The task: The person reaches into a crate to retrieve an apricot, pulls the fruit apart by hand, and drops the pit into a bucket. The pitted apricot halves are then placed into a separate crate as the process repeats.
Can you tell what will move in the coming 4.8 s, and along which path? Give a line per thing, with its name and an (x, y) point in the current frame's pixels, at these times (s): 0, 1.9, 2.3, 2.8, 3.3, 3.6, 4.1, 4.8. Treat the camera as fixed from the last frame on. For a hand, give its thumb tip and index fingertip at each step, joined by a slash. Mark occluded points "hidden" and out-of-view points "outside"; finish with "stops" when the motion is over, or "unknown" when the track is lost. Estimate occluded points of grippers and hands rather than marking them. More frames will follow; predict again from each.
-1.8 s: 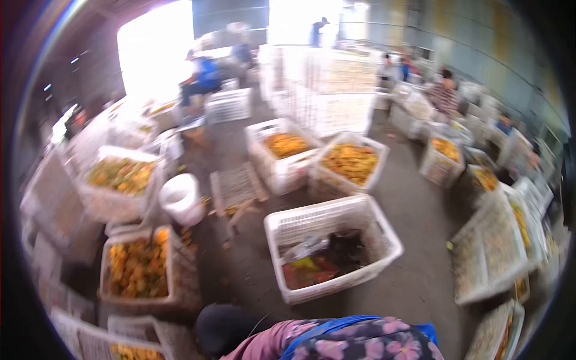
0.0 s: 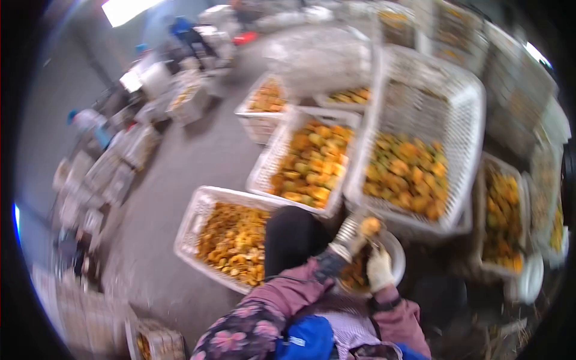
small pitting knife: (373, 247) (377, 258) (388, 253) (376, 251) (371, 252) (381, 258) (379, 261) (375, 250)
apricot half: hidden hidden (395, 211) (386, 238) (384, 240) (379, 236) hidden hidden
left hand: (373, 223)/(378, 219) (373, 171)/(374, 160) (396, 204)/(400, 198) (383, 221)/(390, 227) (388, 228)/(388, 236) (382, 225)/(384, 228) (416, 212)/(413, 201) (376, 221)/(387, 229)
right hand: (368, 250)/(366, 242) (384, 247)/(373, 256) (396, 243)/(384, 248) (381, 246)/(380, 241) (373, 248)/(363, 249) (379, 254)/(367, 269) (393, 246)/(380, 254) (379, 247)/(379, 239)

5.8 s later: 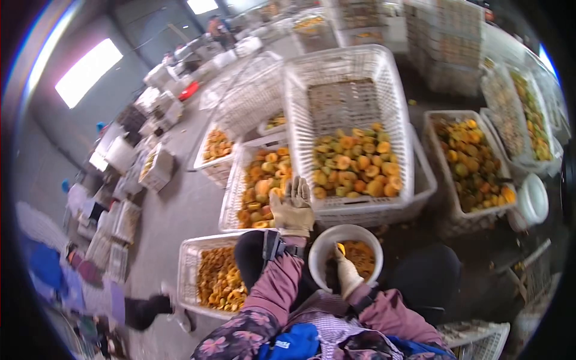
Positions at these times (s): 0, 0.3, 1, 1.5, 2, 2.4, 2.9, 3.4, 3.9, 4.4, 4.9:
small pitting knife: (337, 256) (340, 254) (340, 244) (339, 245) (339, 251) (331, 257) (327, 263) (341, 253) (348, 247) (341, 248) (341, 251)
apricot half: hidden hidden (343, 223) (339, 231) (339, 238) (329, 246) hidden hidden hidden hidden hidden
left hand: (273, 191)/(290, 182) (349, 188)/(347, 175) (333, 215)/(346, 212) (335, 215)/(344, 225) (345, 227)/(346, 226) (339, 221)/(338, 238) (346, 221)/(342, 233) (362, 184)/(361, 181) (353, 196)/(354, 190) (322, 217)/(338, 226) (331, 224)/(342, 224)
right hand: (336, 248)/(331, 263) (342, 241)/(335, 253) (341, 232)/(338, 227) (336, 241)/(336, 237) (335, 250)/(334, 249) (327, 254)/(322, 260) (324, 255)/(319, 266) (347, 238)/(338, 250) (353, 235)/(344, 238) (337, 247)/(339, 242) (337, 252)/(344, 245)

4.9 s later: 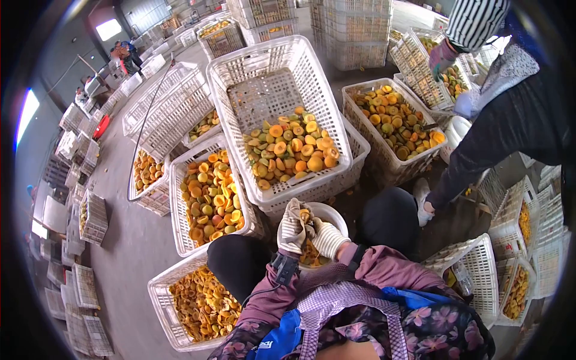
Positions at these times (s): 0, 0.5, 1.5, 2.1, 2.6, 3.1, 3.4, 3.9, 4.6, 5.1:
small pitting knife: (310, 227) (310, 229) (307, 235) (314, 227) (319, 213) (307, 232) (307, 230) (314, 220) (307, 228) (304, 232)
apricot half: hidden hidden hidden hidden (318, 193) (304, 220) (250, 197) hidden hidden hidden
left hand: (292, 206)/(300, 203) (293, 203)/(305, 206) (298, 205)/(309, 218) (318, 165)/(314, 157) (309, 181)/(317, 181) (294, 200)/(302, 210) (234, 201)/(242, 184) (301, 174)/(293, 172) (292, 206)/(301, 209) (295, 214)/(296, 206)
right hand: (307, 229)/(309, 222) (311, 230)/(312, 219) (303, 233)/(295, 236) (314, 211)/(310, 229) (316, 205)/(312, 206) (302, 232)/(300, 232) (309, 226)/(307, 241) (313, 210)/(313, 224) (304, 226)/(302, 221) (302, 230)/(294, 229)

